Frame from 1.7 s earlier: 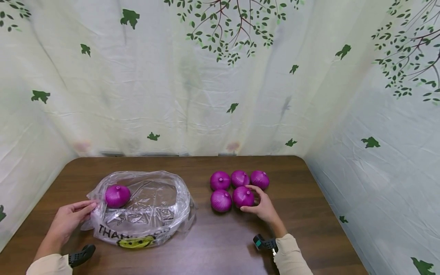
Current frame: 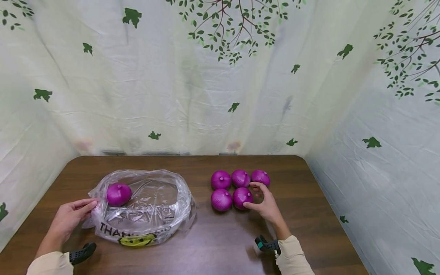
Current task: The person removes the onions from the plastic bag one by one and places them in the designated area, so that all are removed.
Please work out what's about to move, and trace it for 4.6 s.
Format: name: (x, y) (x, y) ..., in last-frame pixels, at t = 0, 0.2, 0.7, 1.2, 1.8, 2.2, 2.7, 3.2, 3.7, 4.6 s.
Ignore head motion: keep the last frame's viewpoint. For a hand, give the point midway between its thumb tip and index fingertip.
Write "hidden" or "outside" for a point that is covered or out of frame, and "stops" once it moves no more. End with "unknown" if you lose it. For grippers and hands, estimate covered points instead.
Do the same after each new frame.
right hand: (240, 194) (240, 191) (227, 190) (211, 187) (198, 184) (187, 186) (174, 185) (161, 185) (150, 186) (132, 190)

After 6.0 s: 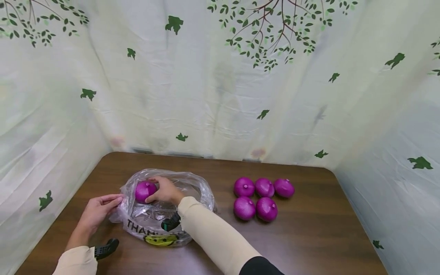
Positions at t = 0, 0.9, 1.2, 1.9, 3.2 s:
purple onion: (146, 192) (145, 194) (144, 193) (147, 197) (165, 198)
right hand: (141, 191) (138, 193) (137, 193) (142, 196) (159, 197)

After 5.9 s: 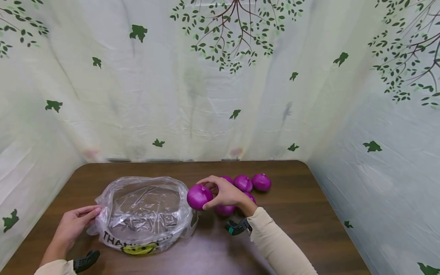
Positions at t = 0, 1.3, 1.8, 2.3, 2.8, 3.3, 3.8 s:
purple onion: (199, 197) (245, 190) (259, 191) (265, 192) (266, 195) (267, 198) (267, 201)
right hand: (193, 196) (239, 190) (253, 190) (259, 191) (260, 195) (262, 198) (262, 200)

